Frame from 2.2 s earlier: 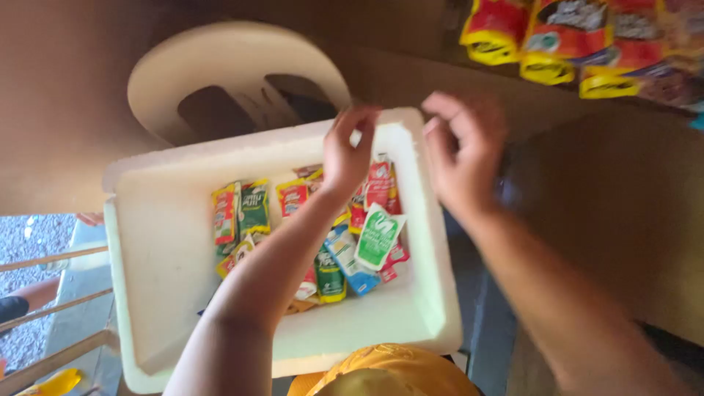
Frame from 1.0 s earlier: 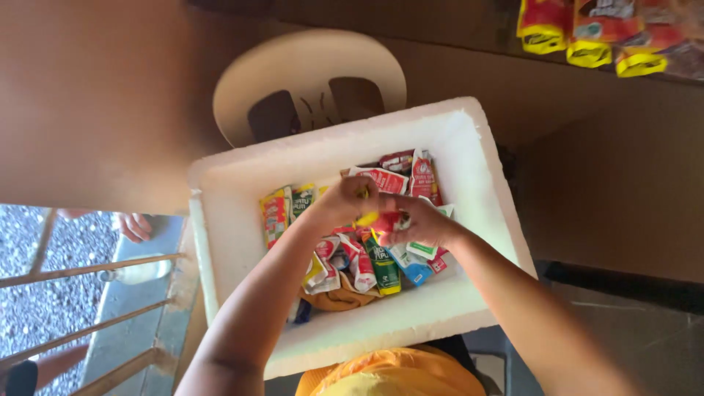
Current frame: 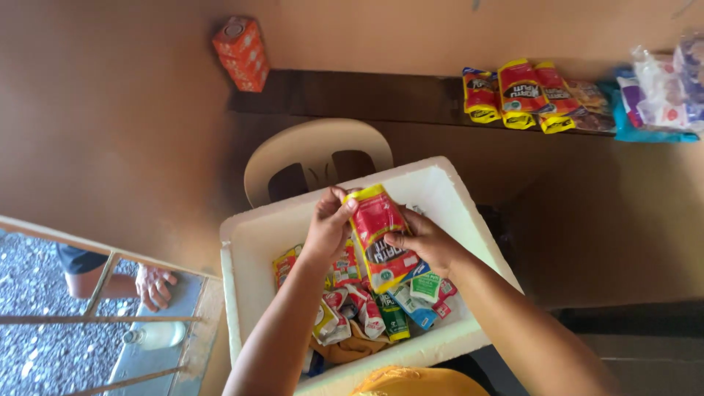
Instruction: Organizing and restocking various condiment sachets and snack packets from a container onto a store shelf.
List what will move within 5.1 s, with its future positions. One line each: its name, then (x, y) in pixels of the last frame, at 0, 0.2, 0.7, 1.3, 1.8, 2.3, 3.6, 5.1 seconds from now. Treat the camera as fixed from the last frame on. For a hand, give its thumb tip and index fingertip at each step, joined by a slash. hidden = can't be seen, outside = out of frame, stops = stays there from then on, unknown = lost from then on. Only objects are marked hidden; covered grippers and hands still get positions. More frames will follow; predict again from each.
red Datu Puti pouch: (381, 239) (377, 229) (371, 235) (398, 204) (452, 170) (492, 100) hidden (523, 74)
red Datu Puti pouch: (405, 266) (405, 266) (405, 266) (405, 266) (405, 266) (405, 266) (410, 257) (420, 218)
left hand: (353, 202)/(348, 202) (373, 219)/(359, 217) (367, 216)/(354, 214) (389, 224)/(388, 218) (447, 193)/(436, 174) (487, 111)/(481, 105) (414, 263)/(410, 263) (414, 250)/(401, 230)
right hand: (385, 236)/(379, 211) (394, 228)/(391, 195) (391, 233)/(401, 217) (426, 181)/(435, 165) (463, 184)/(472, 158) (505, 102)/(509, 81) (421, 241)/(418, 236) (427, 188)/(419, 185)

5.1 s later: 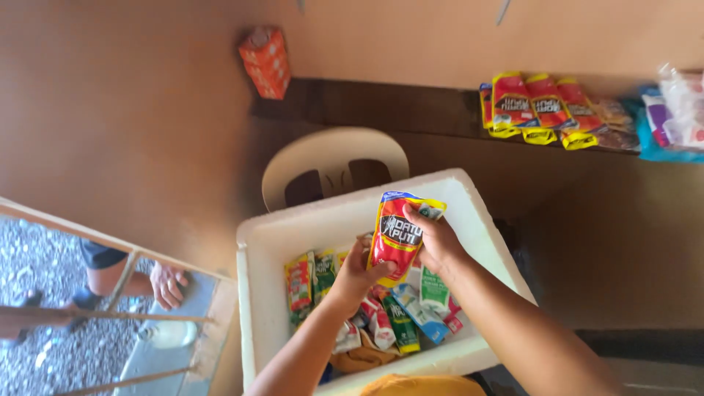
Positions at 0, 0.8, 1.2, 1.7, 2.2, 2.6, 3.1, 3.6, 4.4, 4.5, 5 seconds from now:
red Datu Puti pouch: (400, 235) (357, 220) (383, 250) (412, 228) (543, 156) (604, 105) (582, 82) (612, 57) stops
white and red Silver Swan soy sauce pouch: (416, 246) (416, 246) (416, 246) (416, 246) (416, 246) (416, 246) (416, 246) (416, 246) (416, 246) (422, 239) (402, 222)
left hand: (394, 266)/(383, 246) (356, 217)/(328, 196) (395, 244)/(375, 228) (413, 213)/(397, 200) (520, 157)/(529, 143) (581, 145)/(596, 121) (579, 106)/(579, 88) (554, 121)/(560, 109) (426, 258)/(411, 257) (425, 257)/(409, 256) (398, 235)/(392, 233)
right hand: (408, 207)/(402, 202) (423, 216)/(418, 208) (399, 245)/(401, 227) (427, 214)/(437, 205) (548, 173)/(501, 192) (603, 118)/(596, 100) (577, 97)/(575, 79) (579, 109)/(590, 88) (440, 272)/(442, 262) (439, 268)/(440, 256) (434, 246)/(429, 256)

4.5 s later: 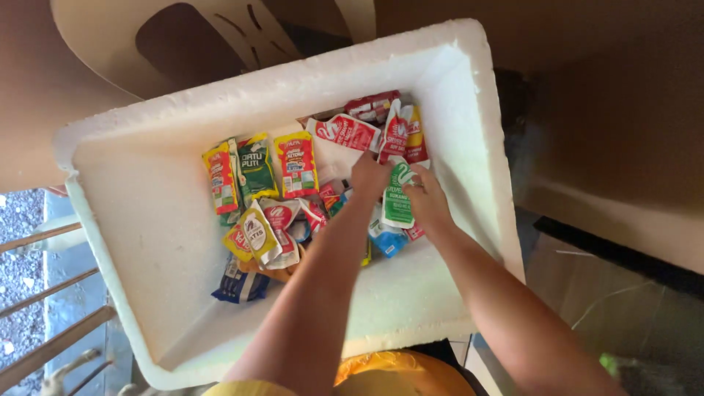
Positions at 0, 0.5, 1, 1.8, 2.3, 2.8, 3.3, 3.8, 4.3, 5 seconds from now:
white and red Silver Swan soy sauce pouch: (393, 134) (356, 147) (451, 163) (476, 116) outside outside outside stops
left hand: (392, 160)/(372, 154) (347, 172)/(338, 165) (377, 331)/(383, 334) (426, 160)/(423, 107) outside outside outside (394, 180)/(385, 177) (377, 187)/(372, 169) (356, 155)/(364, 149)
right hand: (405, 187)/(411, 167) (401, 177)/(393, 178) (479, 160)/(452, 132) (459, 197)/(495, 130) outside outside outside (403, 174)/(407, 150) (397, 209)/(400, 190) (401, 198)/(401, 185)

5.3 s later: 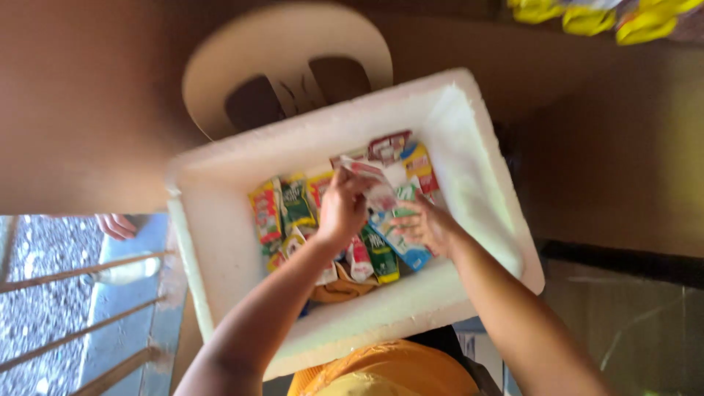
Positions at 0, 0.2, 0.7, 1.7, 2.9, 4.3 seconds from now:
white and red Silver Swan soy sauce pouch: (368, 179) (405, 206) (428, 188) (633, 42) outside outside
white and green Silver Swan vinegar pouch: (405, 202) (405, 202) (405, 202) (405, 202) (405, 202) (412, 227)
left hand: (357, 198)/(371, 182) (385, 243)/(413, 235) (398, 223)/(396, 207) (588, 73)/(580, 50) (583, 13)/outside (410, 217)/(410, 220)
right hand: (417, 193)/(397, 204) (439, 172)/(388, 181) (447, 177)/(431, 160) (622, 48)/(627, 37) outside (439, 217)/(441, 214)

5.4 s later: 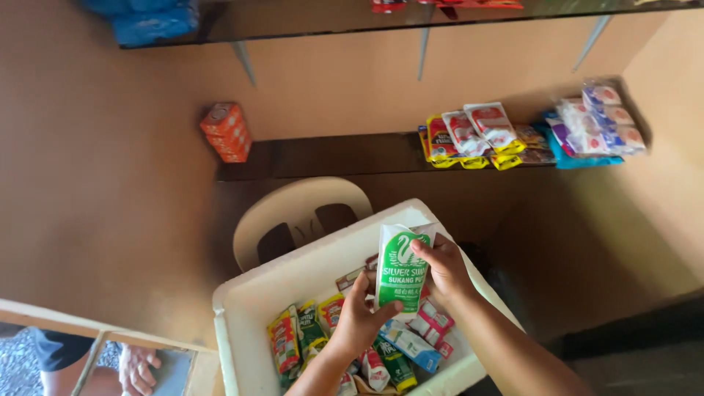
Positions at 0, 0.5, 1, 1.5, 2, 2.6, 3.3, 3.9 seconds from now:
white and green Silver Swan vinegar pouch: (403, 270) (443, 212) (463, 118) (460, 121) (457, 121) (478, 97) stops
green Datu Puti pouch: (396, 366) (396, 366) (396, 366) (396, 366) (396, 366) (396, 366) (396, 366) (365, 286)
left hand: (401, 306)/(388, 282) (433, 250)/(429, 236) (453, 147)/(451, 141) (442, 142)/(432, 142) (437, 137)/(428, 138) (418, 166)/(422, 166) (392, 348)/(374, 330) (374, 298)/(365, 287)
right hand: (415, 244)/(409, 239) (465, 183)/(450, 188) (464, 143)/(465, 132) (452, 136)/(458, 129) (450, 137)/(456, 132) (438, 184)/(431, 169) (420, 352)/(415, 346) (403, 327)/(401, 302)

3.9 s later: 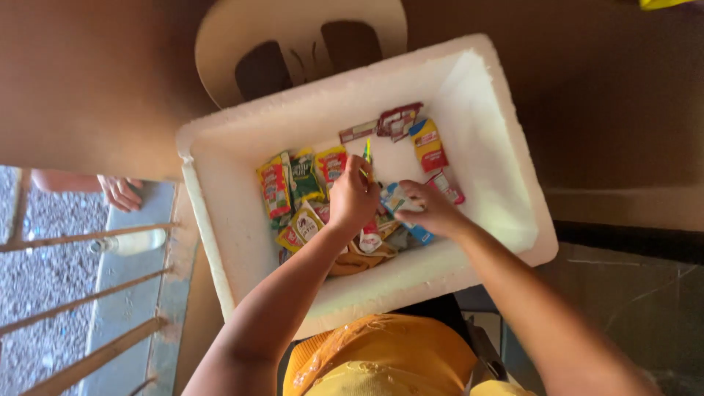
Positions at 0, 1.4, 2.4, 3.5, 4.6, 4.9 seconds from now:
green Datu Puti pouch: (366, 167) (585, 67) outside outside hidden hidden
green Datu Puti pouch: (305, 177) (305, 177) (305, 177) (305, 177) (305, 177) (332, 160)
left hand: (374, 184)/(365, 169) (522, 111)/(520, 76) outside outside (399, 136)/(398, 134) (358, 184)/(346, 179)
right hand: (398, 215)/(402, 184) (566, 106)/(564, 78) outside outside (423, 131)/(418, 119) (393, 192)/(389, 192)

